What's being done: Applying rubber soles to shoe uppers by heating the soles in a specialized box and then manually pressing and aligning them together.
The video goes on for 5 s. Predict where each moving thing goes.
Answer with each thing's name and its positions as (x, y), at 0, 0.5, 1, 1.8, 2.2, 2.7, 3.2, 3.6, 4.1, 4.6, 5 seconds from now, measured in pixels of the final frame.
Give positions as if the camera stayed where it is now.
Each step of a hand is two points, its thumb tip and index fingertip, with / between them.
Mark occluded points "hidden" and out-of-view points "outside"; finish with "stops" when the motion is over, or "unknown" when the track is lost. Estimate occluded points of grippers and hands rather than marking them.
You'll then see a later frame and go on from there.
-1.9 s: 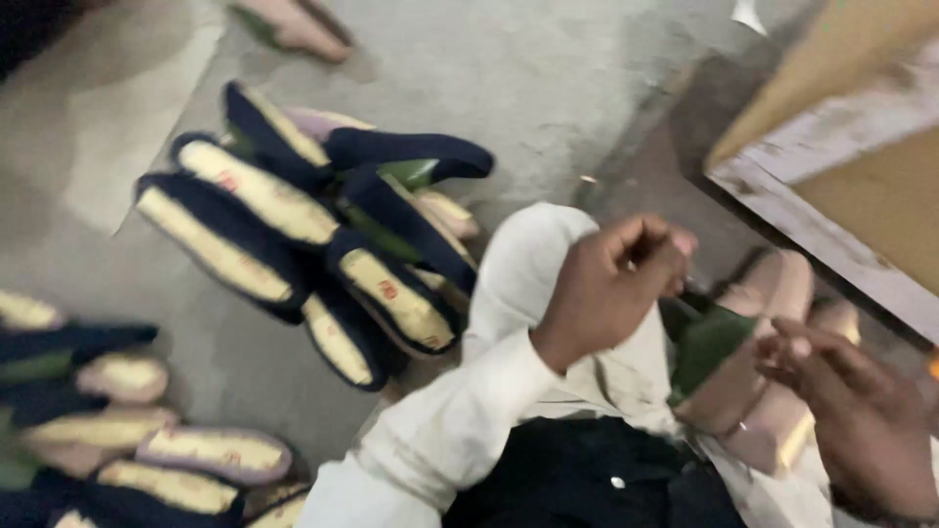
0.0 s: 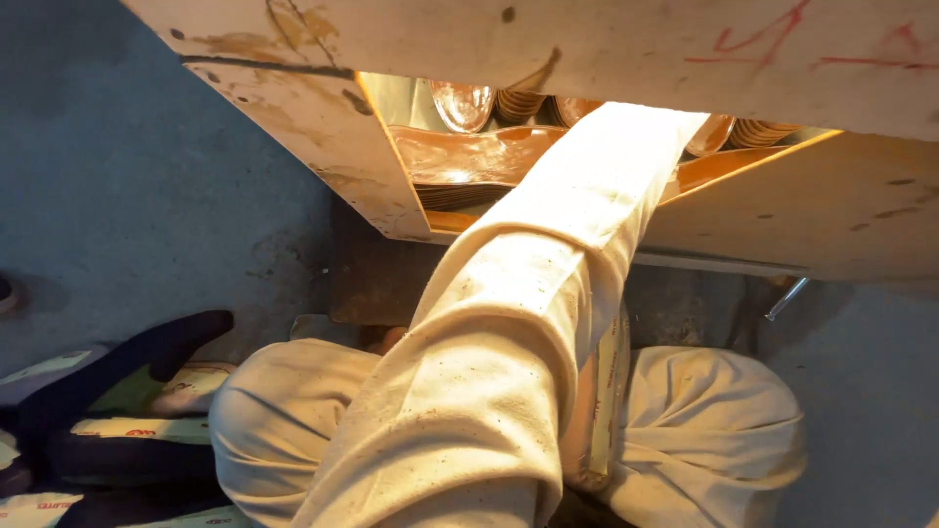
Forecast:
pink loafer upper on a green last: (599, 403) (599, 403) (599, 403) (579, 352) (586, 497) (316, 525) outside outside outside outside (378, 500)
brown rubber sole: hidden (667, 132) (488, 432) outside (699, 516) outside outside outside outside outside outside
left hand: (703, 80)/(715, 85) (668, 78)/(698, 72) (501, 424)/(506, 352) (626, 308)/(579, 270) (619, 506)/(602, 394) outside/(243, 483) outside/(260, 517) outside/(273, 524) outside outside outside

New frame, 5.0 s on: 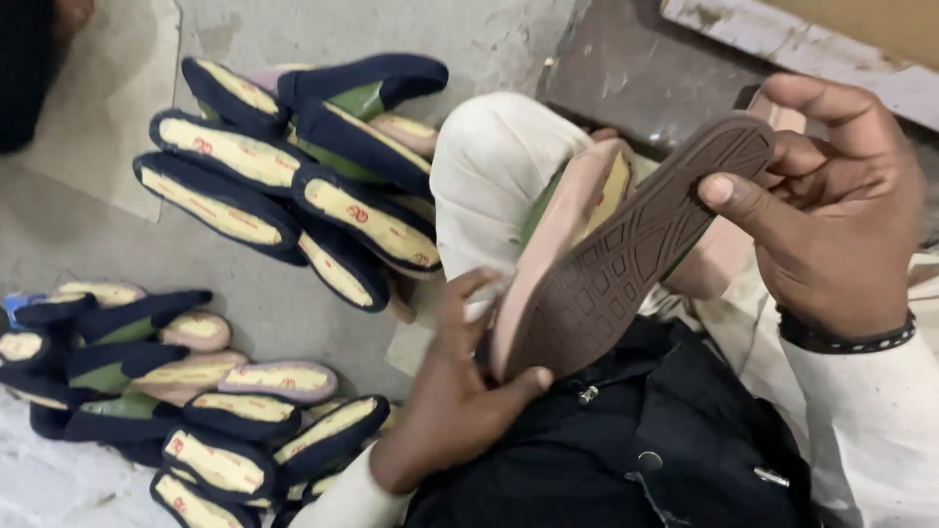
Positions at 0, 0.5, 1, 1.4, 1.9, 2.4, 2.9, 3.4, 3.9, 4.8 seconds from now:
pink loafer upper on a green last: (560, 242) (569, 226) (556, 225) (551, 224) (598, 217) (622, 228) (614, 246) (582, 263) (578, 262) (595, 269)
brown rubber sole: (631, 249) (606, 252) (580, 243) (571, 240) (595, 268) (614, 282) (591, 253) (557, 265) (555, 264) (563, 276)
left hand: (544, 371)/(488, 270) (560, 363)/(524, 261) (550, 358)/(514, 260) (545, 352)/(514, 258) (631, 246)/(617, 130) (638, 231)/(645, 148) (590, 120)/(621, 99) (591, 271)/(571, 230) (588, 280)/(566, 228) (614, 344)/(567, 264)
right hand: (707, 188)/(769, 94) (657, 198)/(705, 139) (617, 180)/(648, 128) (611, 173)/(623, 117) (628, 238)/(661, 208) (652, 238)/(674, 237) (630, 188)/(653, 102) (584, 214)/(600, 143) (578, 243)/(593, 153) (595, 383)/(621, 289)

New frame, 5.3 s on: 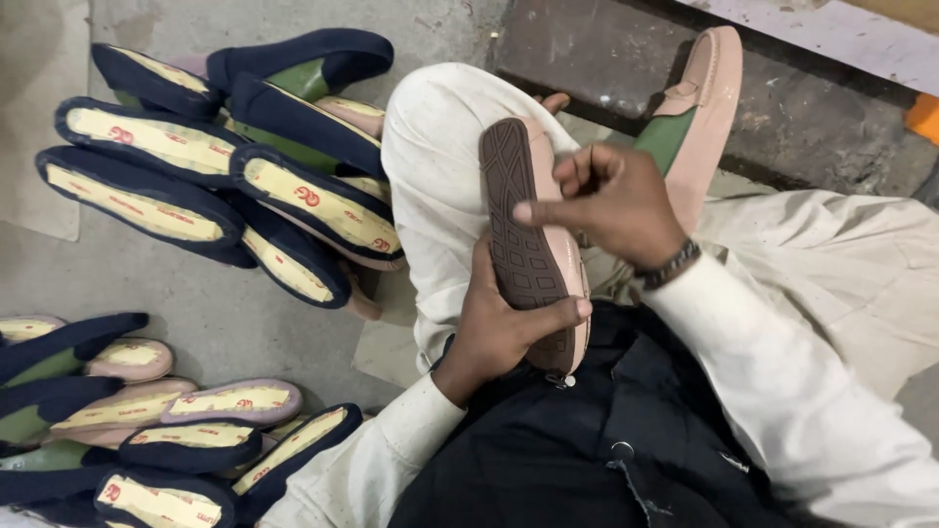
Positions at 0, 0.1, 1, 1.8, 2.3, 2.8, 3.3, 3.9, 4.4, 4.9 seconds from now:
pink loafer upper on a green last: (555, 238) (554, 238) (746, 257) (775, 291) (839, 316) (887, 332) (900, 325) (935, 303) (867, 258) (893, 319)
brown rubber sole: (525, 246) (525, 245) (677, 263) (702, 289) (744, 312) (779, 334) (802, 319) (858, 289) (830, 247) (840, 310)
left hand: (585, 312)/(515, 229) (581, 305)/(514, 222) (669, 237)/(672, 154) (739, 283)/(725, 187) (777, 285)/(791, 226) (831, 263)/(837, 251) (783, 206)/(763, 236) outside/(849, 203) (908, 224)/(876, 143) (902, 251)/(911, 204)
right hand: (520, 217)/(559, 183) (511, 179)/(553, 146) (711, 349)/(742, 302) (697, 302)/(737, 277) (743, 297)/(787, 272) (774, 289)/(815, 260) (936, 244)/(847, 239) (901, 301)/(863, 220) (718, 372)/(762, 284) (835, 292)/(917, 214)

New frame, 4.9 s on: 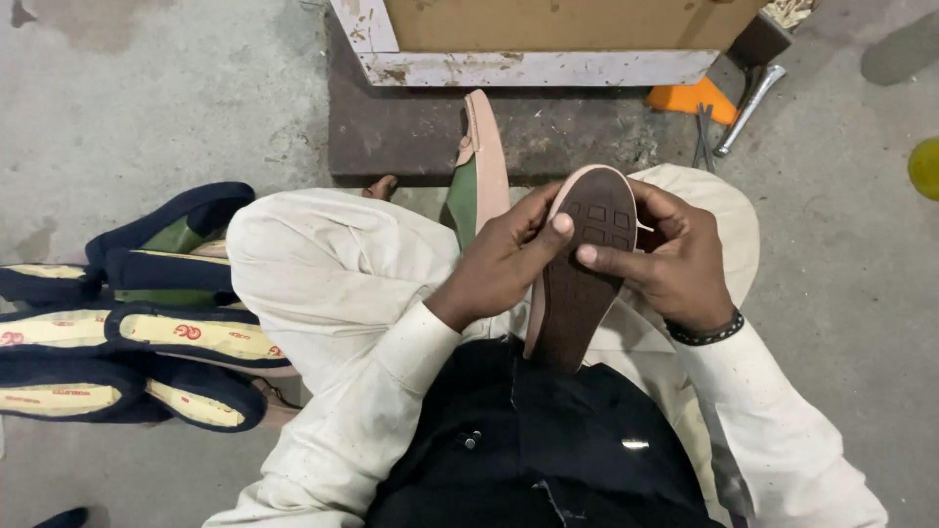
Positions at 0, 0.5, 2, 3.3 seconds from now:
pink loafer upper on a green last: (572, 261) (576, 259) (186, 197) outside
brown rubber sole: (581, 267) (587, 271) (202, 171) hidden
left hand: (567, 209)/(581, 173) (589, 188)/(570, 215) (133, 218)/(164, 244) (506, 207)/(514, 173)
right hand: (577, 255)/(603, 177) (607, 178)/(590, 183) (455, 241)/(457, 225) (518, 175)/(515, 169)

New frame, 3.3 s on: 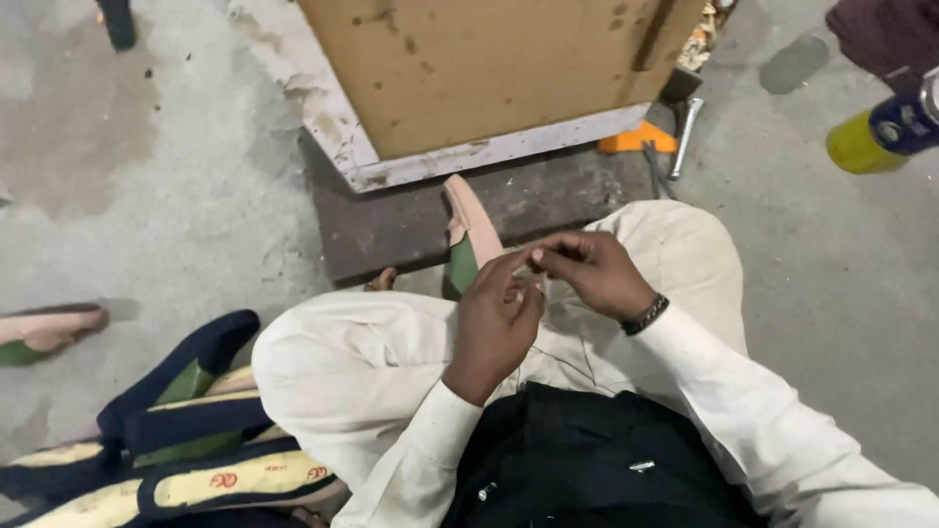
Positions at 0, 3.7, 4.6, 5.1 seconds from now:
tan board door of the heating box: (491, 66) (697, 39) (512, 109) (512, 109)
pink loafer upper on a green last: (472, 238) (472, 238) (501, 249) (392, 322)
brown rubber sole: hidden (474, 110) (582, 274) (509, 314)
left hand: (534, 286)/(533, 253) (476, 136)/(478, 87) (520, 224)/(474, 202) (358, 289)/(349, 263)
right hand: (534, 251)/(528, 245) (850, 41)/(812, 48) (600, 237)/(582, 218) (516, 277)/(500, 242)

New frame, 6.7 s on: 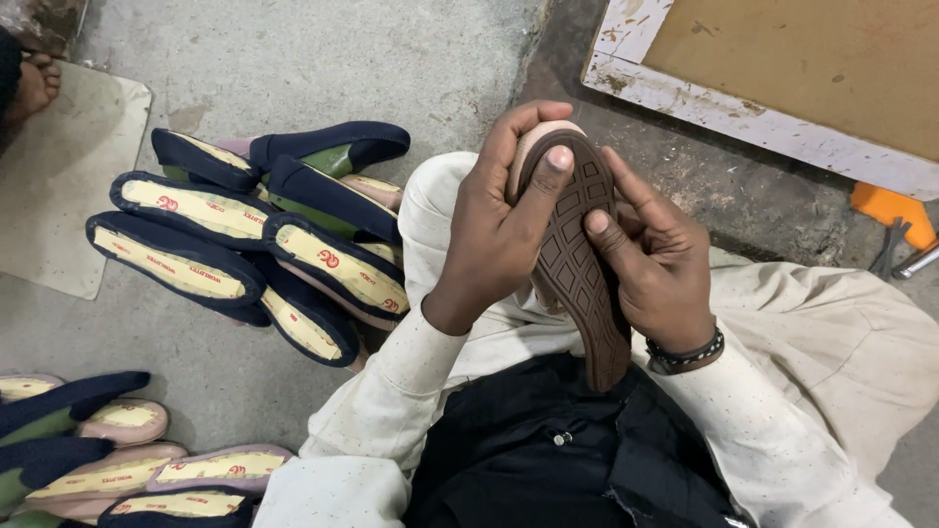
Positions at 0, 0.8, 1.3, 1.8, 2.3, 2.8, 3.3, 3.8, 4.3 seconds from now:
pink loafer upper on a green last: (546, 213) (531, 232) (537, 272) (532, 262) (519, 266) (518, 265) (568, 240) (580, 247) (584, 270)
brown rubber sole: (581, 257) (550, 257) (601, 278) (560, 284) (544, 282) (539, 277) (567, 291) (565, 298) (565, 279)
left hand: (565, 154)/(568, 117) (523, 166)/(525, 137) (526, 384)/(483, 306) (528, 384)/(492, 294) (520, 380)/(488, 294) (520, 377)/(490, 293) (568, 280)/(548, 193) (583, 245)/(587, 187) (568, 169)/(591, 156)
right hand: (590, 220)/(611, 152) (557, 256)/(567, 176) (654, 223)/(682, 162) (600, 231)/(620, 184) (575, 222)/(589, 179) (567, 209)/(568, 168) (592, 259)/(620, 235) (601, 255)/(621, 260) (596, 218)/(614, 149)

